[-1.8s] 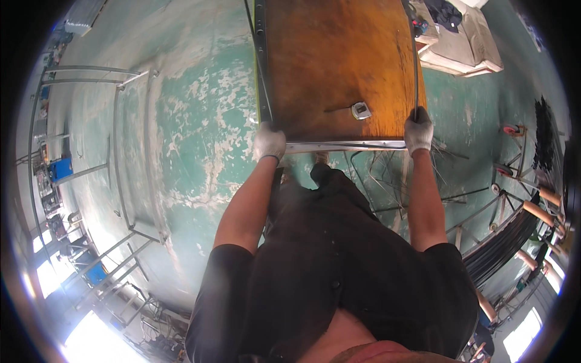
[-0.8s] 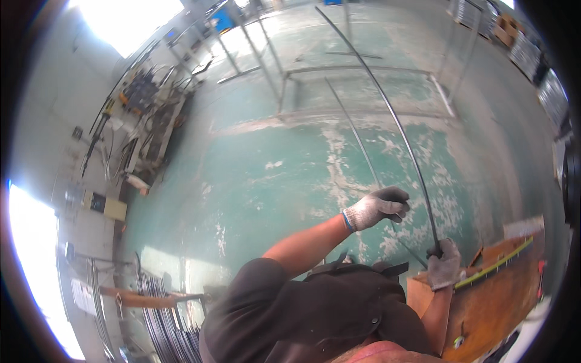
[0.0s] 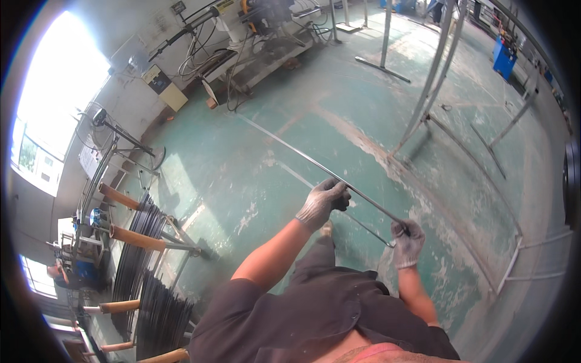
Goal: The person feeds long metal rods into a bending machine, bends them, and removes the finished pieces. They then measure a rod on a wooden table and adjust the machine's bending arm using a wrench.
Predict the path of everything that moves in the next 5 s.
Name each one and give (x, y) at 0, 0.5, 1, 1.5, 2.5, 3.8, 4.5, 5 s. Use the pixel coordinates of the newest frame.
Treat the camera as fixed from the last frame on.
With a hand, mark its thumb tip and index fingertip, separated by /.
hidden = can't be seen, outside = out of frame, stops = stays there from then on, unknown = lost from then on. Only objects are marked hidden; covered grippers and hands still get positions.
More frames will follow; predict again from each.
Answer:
U-shaped bent metal rod: (398, 236) (390, 119) (386, 53) (391, 20) (417, 2) hidden hidden hidden
left hand: (343, 183)/(346, 186) (308, 134)/(309, 139) (317, 90)/(317, 94) (323, 63)/(323, 65) (331, 28)/(331, 31) (289, 32)/(290, 36) (262, 39)/(263, 44) (233, 38)/(235, 41)
right hand: (395, 223)/(397, 223) (374, 101)/(379, 102) (374, 42)/(377, 45) (384, 10)/(386, 11) outside outside outside (243, 40)/(242, 41)

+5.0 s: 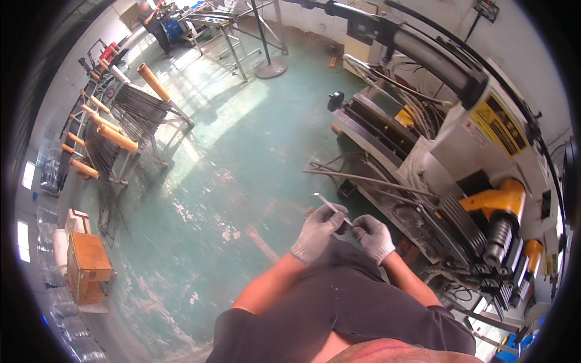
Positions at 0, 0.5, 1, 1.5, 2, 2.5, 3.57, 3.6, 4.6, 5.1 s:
long silver hex wrench: (332, 208) (252, 140) (263, 95) hidden hidden hidden hidden hidden outside outside
left hand: (338, 213)/(341, 213) (264, 137)/(264, 139) (262, 88)/(264, 86) (276, 4)/(277, 3) (305, 1)/(309, 5) outside/(309, 4) outside/(308, 4) outside/(308, 4) outside outside
right hand: (354, 230)/(355, 226) (262, 149)/(268, 151) (285, 100)/(287, 101) (361, 2)/(367, 8) (374, 1)/(380, 11) (373, 1)/(379, 9) outside/(376, 7) outside/(376, 7) outside outside

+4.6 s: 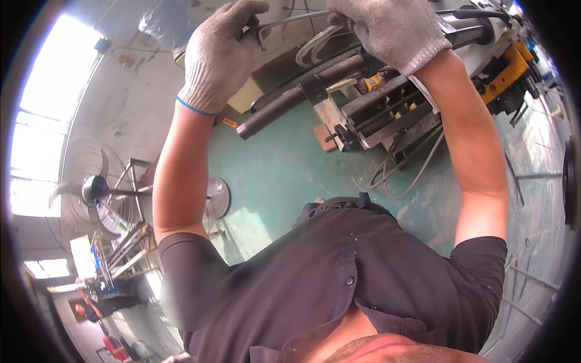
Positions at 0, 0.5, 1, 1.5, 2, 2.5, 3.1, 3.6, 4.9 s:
long silver hex wrench: (292, 19) (291, 25) (300, 19) (290, 23) (341, 27) (356, 51) (289, 136) (273, 125) (223, 87)
left hand: (260, 30)/(267, 13) (276, 50)/(285, 42) (285, 60)/(290, 58) (300, 69)/(305, 63) (303, 78)/(312, 70) (302, 80)/(310, 73) (298, 86)/(308, 82) (301, 94)/(309, 80) (276, 88)/(286, 60)
right hand: (356, 13)/(347, 14) (324, 9)/(326, 6) (364, 86)/(371, 83) (355, 92)/(354, 92) (352, 93)/(338, 87) (347, 90)/(335, 84) (347, 91)/(335, 88) (319, 100)/(345, 84) (375, 68)/(341, 63)

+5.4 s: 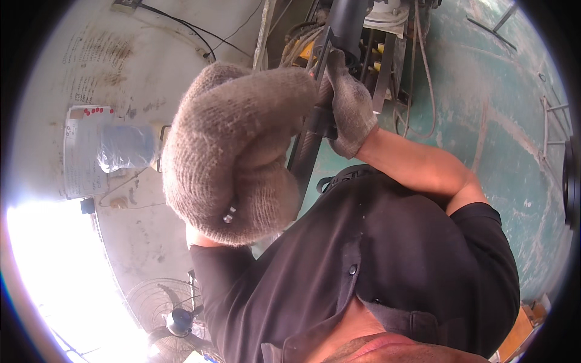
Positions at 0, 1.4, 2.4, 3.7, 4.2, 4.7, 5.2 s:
long silver hex wrench: (231, 214) hidden hidden (293, 222) stops
black clamping collar nut: (320, 121) (315, 119) (310, 118) (314, 127) (312, 126) (309, 126) (314, 128)
left hand: (259, 124)/(257, 78) (339, 1)/(337, 4) (284, 31)/(285, 34) (235, 166)/(238, 167) stops
right hand: (336, 48)/(309, 69) (334, 51)/(302, 64) (319, 50)/(293, 64) (322, 121)/(296, 102) (315, 120)/(293, 99) (302, 119)/(287, 102) (312, 124)/(290, 101)

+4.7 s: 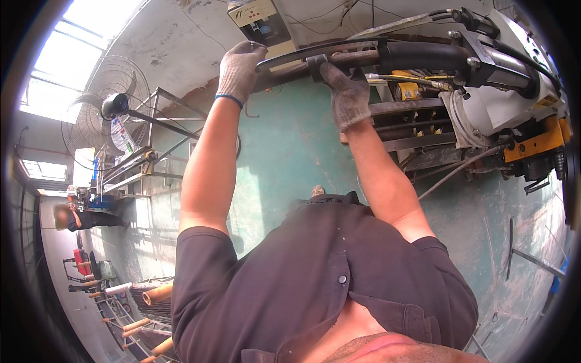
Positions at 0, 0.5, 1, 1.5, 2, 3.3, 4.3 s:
long silver hex wrench: (247, 107) (246, 107) (248, 108) (275, 119) (305, 103) (316, 65) (335, 46)
left hand: (265, 48)/(266, 50) (264, 48)/(265, 51) (262, 47)/(265, 49) (279, 70)/(284, 72) (307, 60)/(315, 65) (312, 87)/(315, 94) (332, 72)/(336, 72)
right hand: (322, 65)/(331, 53) (322, 72)/(331, 51) (321, 70)/(332, 52) (342, 76)/(348, 60) (309, 120)/(321, 117) (315, 97)/(324, 102) (380, 100)/(373, 90)

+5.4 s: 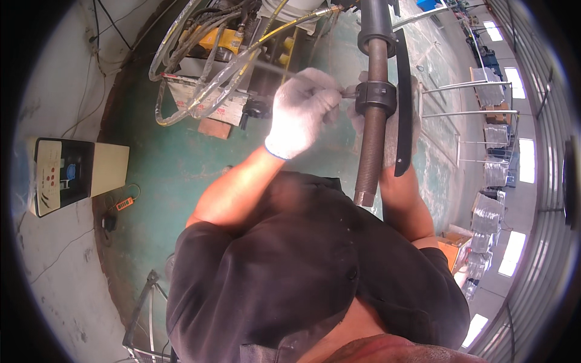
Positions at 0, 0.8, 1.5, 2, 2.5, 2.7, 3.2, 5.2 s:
long silver hex wrench: (283, 73) (279, 63) (304, 80) (314, 86) (315, 116) (316, 112) (303, 76) (311, 92)
left hand: (336, 94)/(336, 92) (334, 86)/(334, 87) (232, 38)/(269, 47) (249, 33)/(257, 50) (283, 112)/(284, 124) (271, 86)/(276, 111) outside/(273, 22) (312, 83)/(316, 85)
right hand: (415, 82)/(367, 79) (389, 84)/(373, 79) (398, 74)/(372, 68) (393, 67)/(368, 65) (389, 59)/(369, 60) (390, 62)/(371, 61) (384, 78)/(369, 74) (383, 78)/(369, 71)

